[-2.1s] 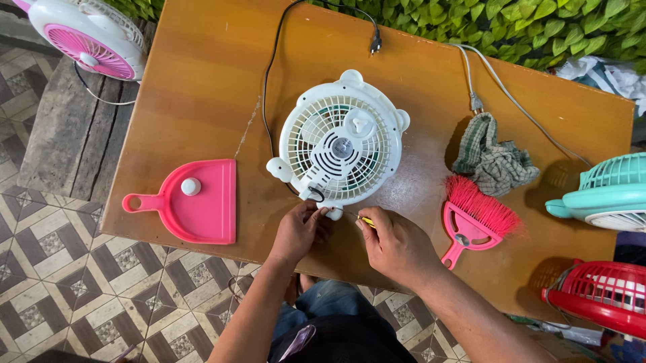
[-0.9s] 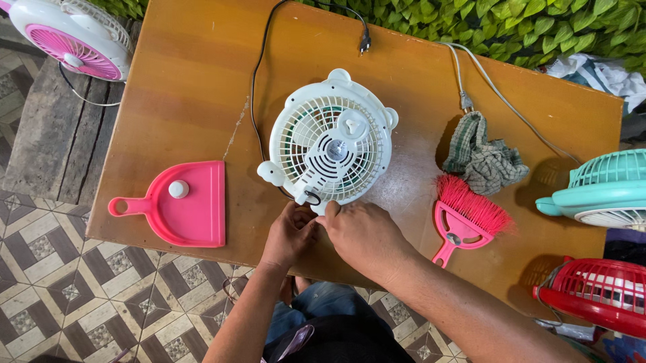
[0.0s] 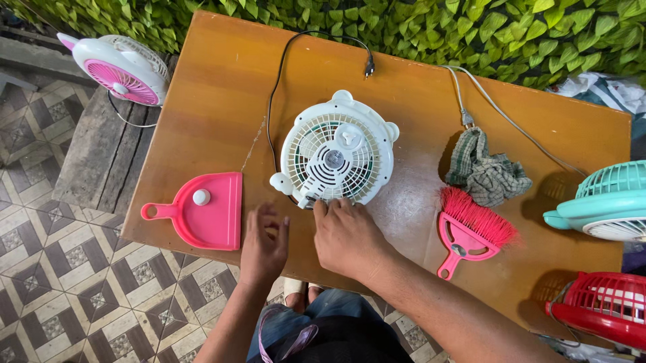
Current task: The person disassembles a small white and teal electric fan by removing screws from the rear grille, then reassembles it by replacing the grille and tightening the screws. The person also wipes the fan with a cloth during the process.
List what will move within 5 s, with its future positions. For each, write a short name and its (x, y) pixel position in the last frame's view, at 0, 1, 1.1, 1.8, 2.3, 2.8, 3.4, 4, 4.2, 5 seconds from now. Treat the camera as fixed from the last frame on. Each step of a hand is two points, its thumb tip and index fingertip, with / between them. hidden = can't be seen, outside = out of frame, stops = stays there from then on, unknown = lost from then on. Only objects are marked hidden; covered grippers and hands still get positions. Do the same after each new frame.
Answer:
white and teal electric fan: (336, 154) (336, 154) (336, 154) (336, 154) (336, 154) (336, 154) (336, 154) (333, 160) (340, 162) (335, 180)
left hand: (287, 222)/(272, 208) (286, 250)/(284, 228) (286, 253)/(284, 229) (288, 259)/(284, 232) (287, 260)/(285, 233) (286, 259)/(283, 231) (280, 253)/(276, 226) (317, 205)/(292, 152) (308, 207)/(288, 157) (270, 206)/(273, 197)
right hand: (327, 231)/(331, 221) (328, 232)/(336, 221) (333, 234)/(330, 225) (343, 237)/(341, 228) (326, 226)/(336, 221) (409, 268)/(423, 257) (399, 263)/(424, 252) (377, 178)/(367, 174) (385, 179)/(375, 170) (323, 238)/(330, 214)

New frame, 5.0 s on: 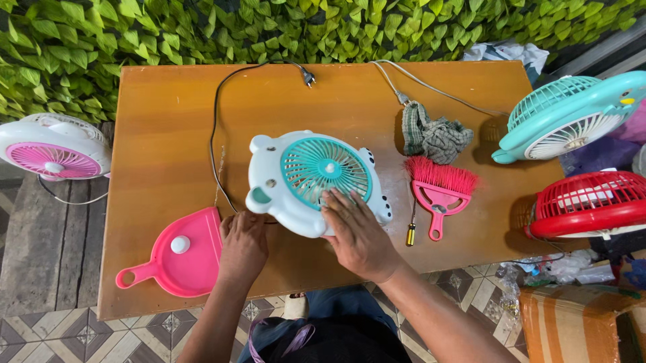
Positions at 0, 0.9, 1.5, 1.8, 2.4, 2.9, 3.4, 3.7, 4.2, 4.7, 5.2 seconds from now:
white and teal electric fan: (317, 183) (313, 178) (307, 169) (307, 169) (307, 169) (307, 169) (301, 171) (301, 173) (307, 174) (306, 174) (305, 168)
round white fan knob: (180, 244) (188, 258) (319, 158) (316, 158) (316, 153) (318, 154) (314, 152) (311, 156) (312, 156) (314, 150) (320, 142)
left hand: (263, 229)/(263, 220) (197, 262)/(182, 246) (322, 166)/(318, 144) (321, 167)/(318, 147) (315, 170)/(308, 143) (315, 168)/(313, 147) (276, 177)/(232, 162) (282, 179)/(239, 171) (283, 182)/(236, 174) (283, 181)/(235, 176) (323, 160)/(316, 138)
right hand: (325, 235)/(325, 207) (335, 251)/(338, 225) (375, 272)/(374, 252) (381, 210)/(381, 193) (330, 164)/(329, 145) (325, 162)/(328, 146) (320, 164)/(325, 147) (311, 164)/(316, 146) (297, 163)/(335, 169) (356, 152)/(352, 165) (357, 171)/(374, 141)

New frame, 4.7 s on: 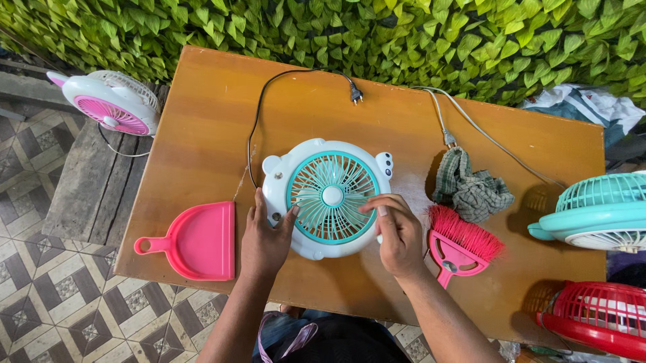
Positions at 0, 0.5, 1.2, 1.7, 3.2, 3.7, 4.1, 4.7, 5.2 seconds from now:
white and teal electric fan: (326, 199) (326, 192) (321, 195) (318, 197) (315, 191) (316, 192) (314, 190) (314, 191) (324, 192)
left hand: (297, 211)/(254, 191) (340, 205)/(339, 181) (344, 202)/(334, 183) (342, 198)/(326, 193) (340, 194)/(316, 187) (321, 199)/(333, 189) (317, 198)/(335, 188) (259, 214)/(267, 220) (267, 219)/(274, 220)
right hand: (374, 212)/(367, 221) (374, 219)/(401, 192) (389, 223)/(378, 228) (384, 225)/(377, 231) (365, 212)/(364, 223) (365, 213)/(366, 227) (365, 212)/(366, 228) (345, 230)/(362, 215) (350, 270)/(350, 275)

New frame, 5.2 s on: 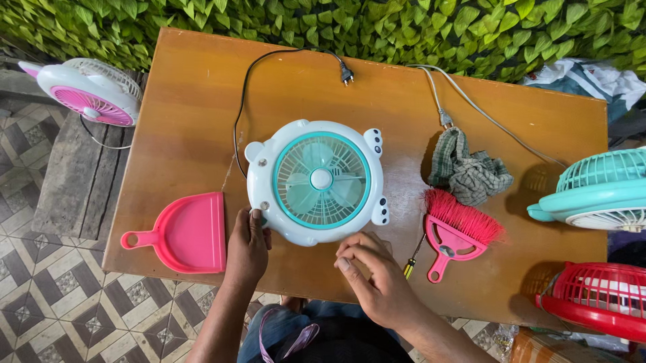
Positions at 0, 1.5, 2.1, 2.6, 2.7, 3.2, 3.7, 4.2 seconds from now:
white and teal electric fan: (316, 182) (318, 182) (320, 186) (338, 230) (335, 227) (312, 222) (308, 216) (310, 209)
round white fan knob: (321, 178) (321, 178) (328, 167) (338, 187) hidden hidden hidden hidden
left hand: (257, 211)/(265, 213) (256, 210)/(270, 220) (256, 205)/(266, 226) (252, 198)/(241, 224) (265, 200)/(254, 215) (243, 208)/(262, 211) (243, 211)/(261, 209) (250, 217)/(272, 219)
right hand: (342, 261)/(343, 266) (374, 200)/(372, 191) (385, 192)/(389, 178) (414, 194)/(402, 194) (409, 175)/(397, 196) (394, 175)/(400, 196) (454, 238)/(475, 224) (454, 188)/(491, 170)

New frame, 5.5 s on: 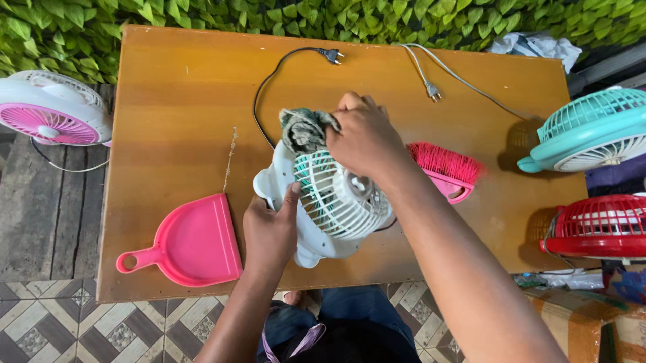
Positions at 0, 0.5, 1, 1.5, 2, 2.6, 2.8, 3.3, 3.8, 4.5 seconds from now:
white and teal electric fan: (325, 197) (294, 139) (233, 136) (267, 128) (297, 118) (291, 116) (291, 116) (299, 125) (294, 117) (297, 119)
green checked cloth: (308, 129) (393, 149) (358, 193) (390, 141) (347, 101) (343, 92) (359, 69) (303, 192) (340, 138) (334, 132)
left hand: (298, 183)/(289, 200) (284, 133)/(237, 126) (213, 130)/(178, 111) (272, 103)/(237, 88) (273, 89)/(277, 93) (275, 81)/(263, 103) (272, 78)/(263, 92) (278, 87)/(271, 100) (291, 102)/(274, 101) (295, 122)/(271, 98)
right hand: (329, 128)/(335, 129) (400, 167)/(402, 146) (319, 186)/(305, 169) (400, 112)/(410, 123) (313, 150)/(325, 121) (323, 143)/(318, 120) (326, 112)/(341, 82) (283, 213)/(276, 190) (336, 135)/(344, 117) (349, 130)/(341, 104)

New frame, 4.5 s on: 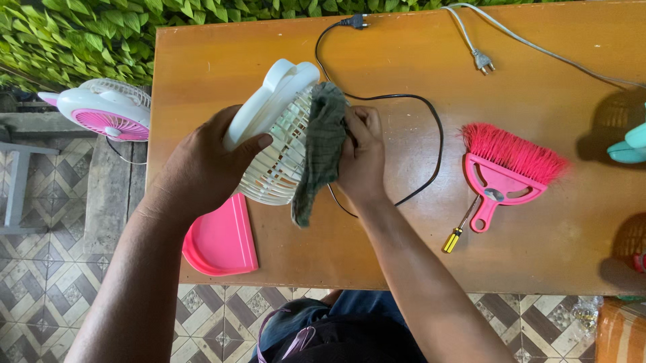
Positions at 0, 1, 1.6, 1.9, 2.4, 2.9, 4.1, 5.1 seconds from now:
white and teal electric fan: (275, 136) (267, 139) (228, 195) (247, 212) (277, 222) (287, 202) (303, 198) (311, 191)
green checked cloth: (321, 146) (346, 167) (314, 166) (305, 160) (285, 140) (369, 179) (381, 202) (381, 206)
left hand: (267, 141)/(249, 115) (242, 123)/(232, 122) (167, 213)/(193, 212) (192, 239)/(216, 234) (243, 256)/(249, 243) (251, 231)/(266, 220) (273, 239)/(282, 223) (249, 224)/(255, 197)
right hand: (350, 138)/(338, 109) (366, 184)/(368, 153) (329, 195)/(330, 168) (317, 167)/(317, 146) (303, 138)/(297, 134) (387, 199)/(386, 173) (358, 228)/(368, 212) (389, 197)/(388, 182)

